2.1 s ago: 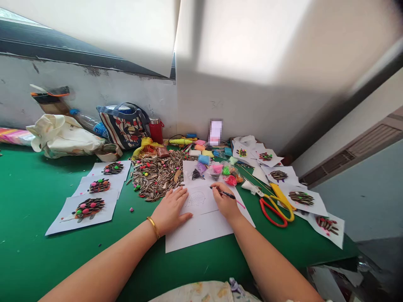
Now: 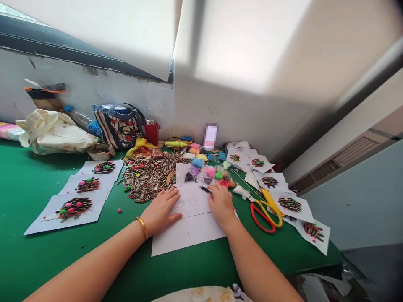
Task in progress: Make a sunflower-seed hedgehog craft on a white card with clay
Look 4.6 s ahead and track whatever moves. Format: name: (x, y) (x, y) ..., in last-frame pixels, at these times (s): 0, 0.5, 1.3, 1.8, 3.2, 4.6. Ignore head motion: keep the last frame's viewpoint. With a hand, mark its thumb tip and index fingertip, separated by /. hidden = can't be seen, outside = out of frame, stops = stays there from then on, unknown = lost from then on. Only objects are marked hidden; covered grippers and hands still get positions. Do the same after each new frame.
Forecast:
black pen: (206, 190) (216, 196) stops
small plastic bag of white clay: (241, 192) (241, 192) (241, 192) hidden (190, 200) (186, 200)
left hand: (181, 215)/(182, 197) (179, 213)/(183, 197) (178, 207)/(178, 194) (182, 197)/(183, 188) (185, 200)/(185, 201) (181, 199)/(179, 203)
right hand: (213, 195)/(208, 188) (224, 187)/(223, 180) (208, 184)/(209, 181) (233, 180)/(235, 178) (192, 192)/(194, 203) (189, 203)/(185, 205)

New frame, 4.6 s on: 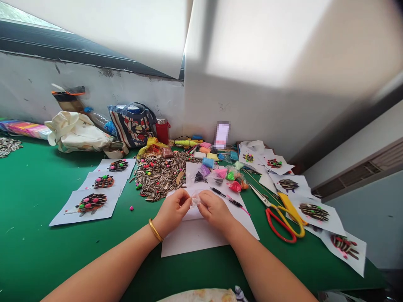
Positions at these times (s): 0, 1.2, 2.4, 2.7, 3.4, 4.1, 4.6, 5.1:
left hand: (191, 199)/(189, 203) (192, 201)/(196, 195) (195, 201)/(196, 192) (194, 203)/(195, 197) (191, 202)/(192, 201) (191, 201)/(192, 199) (192, 199)/(192, 195) (189, 198)/(190, 193)
right hand: (199, 204)/(195, 206) (197, 203)/(196, 198) (198, 200)/(197, 195) (195, 207)/(191, 195) (195, 206)/(187, 195) (195, 205)/(189, 192) (195, 207)/(192, 187) (195, 206)/(193, 187)

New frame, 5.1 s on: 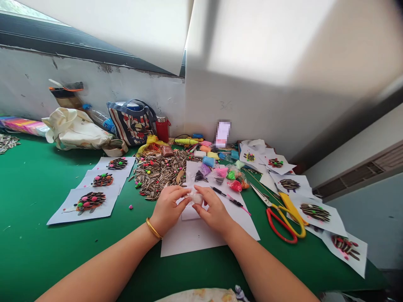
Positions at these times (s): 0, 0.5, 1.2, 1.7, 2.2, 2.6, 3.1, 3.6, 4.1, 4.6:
small plastic bag of white clay: (197, 198) (197, 198) (211, 187) (225, 183) (227, 186) stops
small piece of white clay: hidden hidden (188, 191) (188, 191) (190, 193) (193, 197) (192, 201) stops
left hand: (189, 198)/(190, 192) (188, 197)/(190, 199) (187, 193)/(189, 190) (188, 190)/(188, 188) (190, 194)/(192, 188) (193, 198)/(191, 194) (195, 199)/(195, 192) (195, 204)/(192, 207) (195, 203)/(194, 207) (195, 201)/(192, 210)
right hand: (195, 205)/(193, 186) (195, 204)/(194, 190) (209, 191)/(211, 183) (229, 187)/(224, 174) (204, 198)/(198, 189) (197, 202)/(191, 194) (195, 205)/(191, 203) stops

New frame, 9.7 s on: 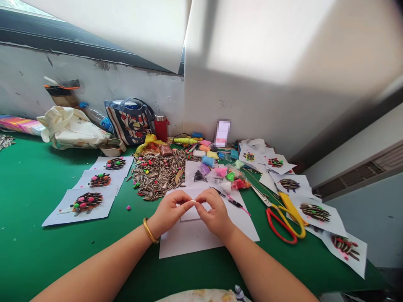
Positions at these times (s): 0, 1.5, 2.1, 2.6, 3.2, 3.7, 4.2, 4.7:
right hand: (197, 203)/(197, 205) (192, 208)/(189, 199) (192, 208)/(189, 200) (196, 204)/(193, 201) (195, 204)/(195, 203) (196, 202)/(196, 206) (200, 199)/(198, 201) (195, 203)/(194, 205)

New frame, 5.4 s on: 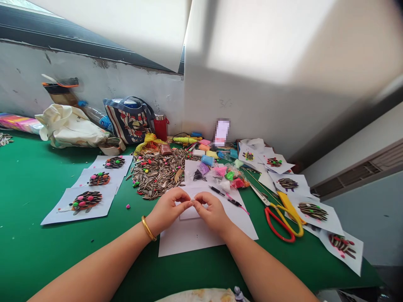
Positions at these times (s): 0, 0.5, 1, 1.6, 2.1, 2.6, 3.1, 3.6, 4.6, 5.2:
left hand: (192, 202)/(189, 203) (192, 202)/(189, 205) (192, 202)/(189, 206) (192, 203)/(192, 201) (190, 198)/(190, 200) (190, 198)/(189, 196) (191, 200)/(188, 193) (192, 203)/(190, 196) (180, 203)/(189, 203) (181, 205)/(189, 206)

